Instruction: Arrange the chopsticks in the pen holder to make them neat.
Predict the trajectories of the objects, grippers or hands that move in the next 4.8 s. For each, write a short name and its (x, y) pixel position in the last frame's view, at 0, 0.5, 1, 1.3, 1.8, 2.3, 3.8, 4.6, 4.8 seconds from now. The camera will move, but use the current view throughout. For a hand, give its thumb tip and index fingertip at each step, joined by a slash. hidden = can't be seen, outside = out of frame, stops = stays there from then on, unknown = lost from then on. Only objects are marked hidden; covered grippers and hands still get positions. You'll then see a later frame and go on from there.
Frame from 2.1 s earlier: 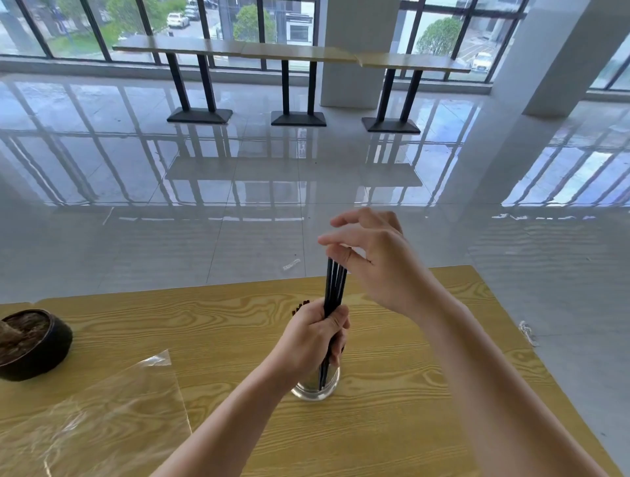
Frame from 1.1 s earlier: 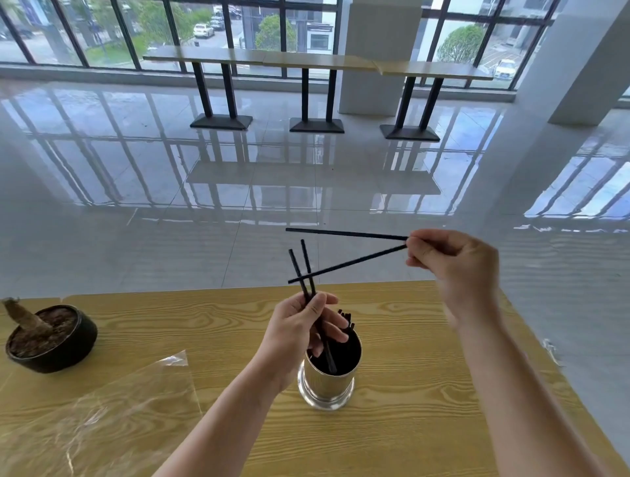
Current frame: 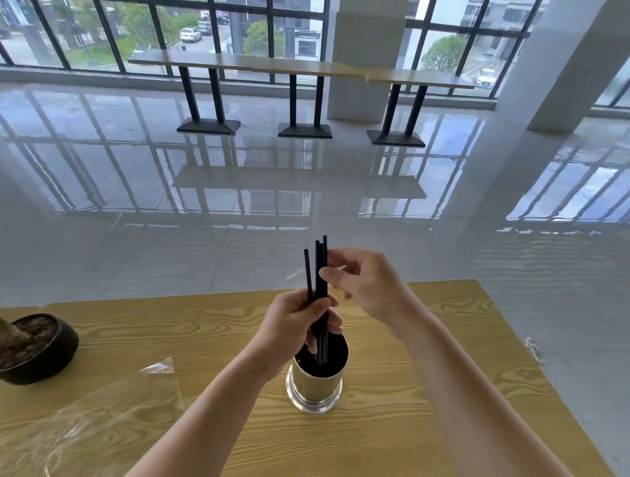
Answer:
small bundle of black chopsticks: (321, 300) (326, 303) (351, 305) (341, 321) hidden hidden hidden hidden hidden
large bunch of black chopsticks: (329, 349) (329, 349) (329, 349) (329, 349) (314, 331) (310, 333) (313, 336) (313, 336) (321, 332)
pair of black chopsticks: hidden hidden hidden hidden hidden hidden (308, 313) (351, 322) hidden
left hand: (323, 300)/(333, 305) (333, 302)/(341, 315) (278, 320)/(284, 313) (298, 337)/(292, 322) (301, 323)/(298, 313) (300, 327)/(307, 324) (248, 342)/(251, 336) (305, 337)/(296, 319) (311, 328)/(300, 308)
right hand: (323, 272)/(316, 256) (320, 277)/(319, 268) (354, 282)/(357, 278) (336, 317)/(337, 312) (333, 337)/(332, 312) (317, 315)/(315, 298) (331, 298)/(319, 298) (342, 324)/(344, 331) (330, 333)/(336, 334)

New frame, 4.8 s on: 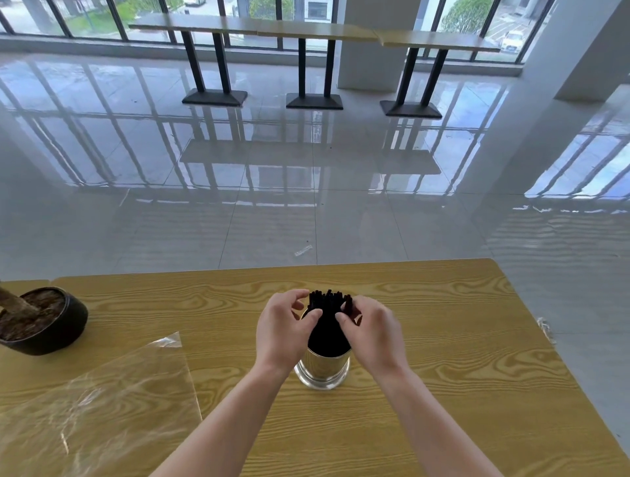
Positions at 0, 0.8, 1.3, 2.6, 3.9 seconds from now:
black chopstick: hidden hidden (361, 244) (292, 297) (323, 280)
left hand: (319, 307)/(307, 286) (315, 309)/(308, 290) (306, 302)/(305, 302) (294, 301)/(295, 302) (315, 270)/(319, 269)
right hand: (338, 313)/(344, 314) (327, 287)/(327, 285) (410, 221)/(403, 224) (325, 286)/(327, 293) (370, 247)/(359, 238)

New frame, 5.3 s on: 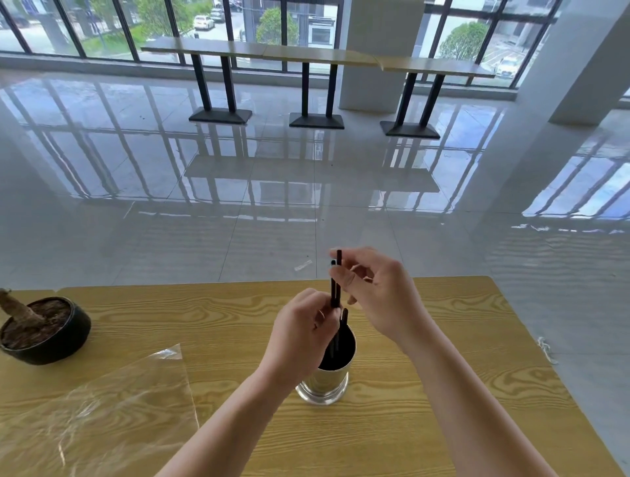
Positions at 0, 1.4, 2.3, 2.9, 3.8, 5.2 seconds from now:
large bunch of black chopsticks: (341, 334) (327, 326) stops
left hand: (335, 310)/(339, 314) (311, 320)/(303, 309) (313, 320)/(319, 301) (317, 318)/(315, 307) (318, 317)/(306, 299) (311, 329)/(304, 326)
right hand: (332, 269)/(328, 256) (342, 318)/(349, 298) (328, 317)/(317, 305) (332, 322)/(328, 299) (341, 271)/(338, 274) (334, 323)/(337, 311)

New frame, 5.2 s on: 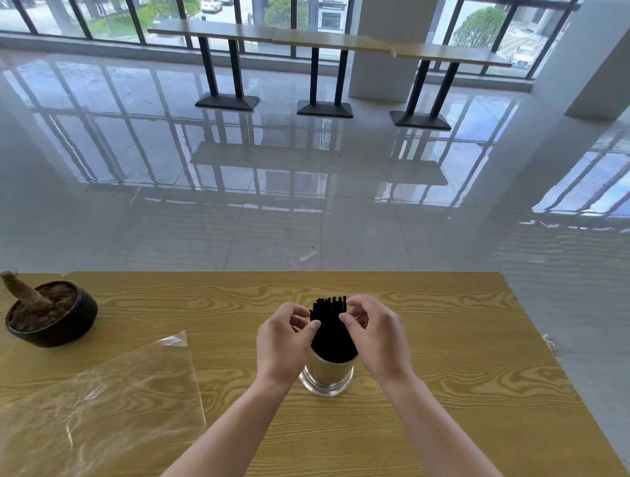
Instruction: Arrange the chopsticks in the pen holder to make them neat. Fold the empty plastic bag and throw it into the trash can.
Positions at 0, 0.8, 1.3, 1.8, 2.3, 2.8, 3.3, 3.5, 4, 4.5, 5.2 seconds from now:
clear plastic bag: (105, 413) (105, 413) (105, 413) (105, 413) (105, 413) (105, 413) (105, 413) (105, 413) (105, 413) (105, 413) (124, 432)
left hand: (318, 321)/(312, 318) (320, 314)/(319, 302) (321, 314)/(315, 292) (324, 314)/(323, 306) (324, 312)/(327, 309) (318, 314)/(324, 316) (288, 320)/(293, 305) (269, 325)/(268, 300) (127, 389)/(118, 358) outside outside
right hand: (342, 316)/(345, 304) (343, 313)/(350, 287) (342, 315)/(349, 301) (347, 313)/(350, 312) (343, 312)/(349, 281) (346, 325)/(352, 305) (361, 318)/(365, 296) (349, 310)/(353, 290) (206, 358)/(210, 335) (183, 414)/(209, 397) (212, 411)/(207, 412)

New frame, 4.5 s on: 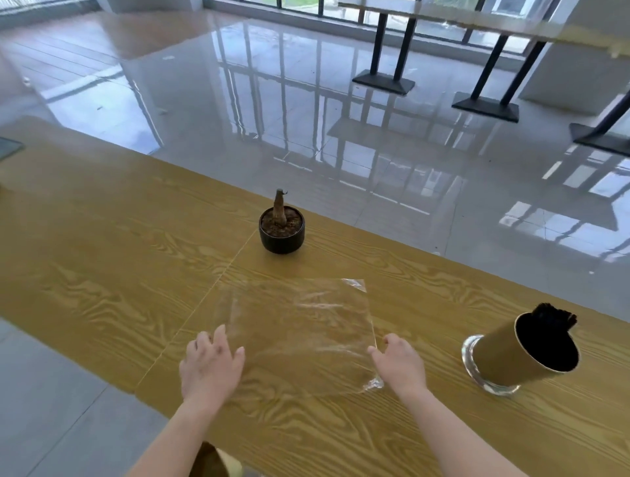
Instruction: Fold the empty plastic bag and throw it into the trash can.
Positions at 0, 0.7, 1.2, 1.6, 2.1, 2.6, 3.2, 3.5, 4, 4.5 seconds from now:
clear plastic bag: (298, 337) (309, 335) (316, 336) (315, 327) (274, 334) (247, 338) (133, 457) outside outside outside
left hand: (240, 343)/(217, 327) (250, 357)/(221, 357) (269, 368)/(254, 385) (290, 354)/(278, 338) (274, 353)/(276, 350) (226, 369)/(231, 355) outside outside outside outside
right hand: (372, 343)/(386, 339) (393, 352)/(389, 351) (398, 346)/(396, 344) (360, 319)/(359, 324) (275, 365)/(269, 373) (290, 343)/(292, 341) (179, 441)/(183, 436) outside (179, 474)/outside outside

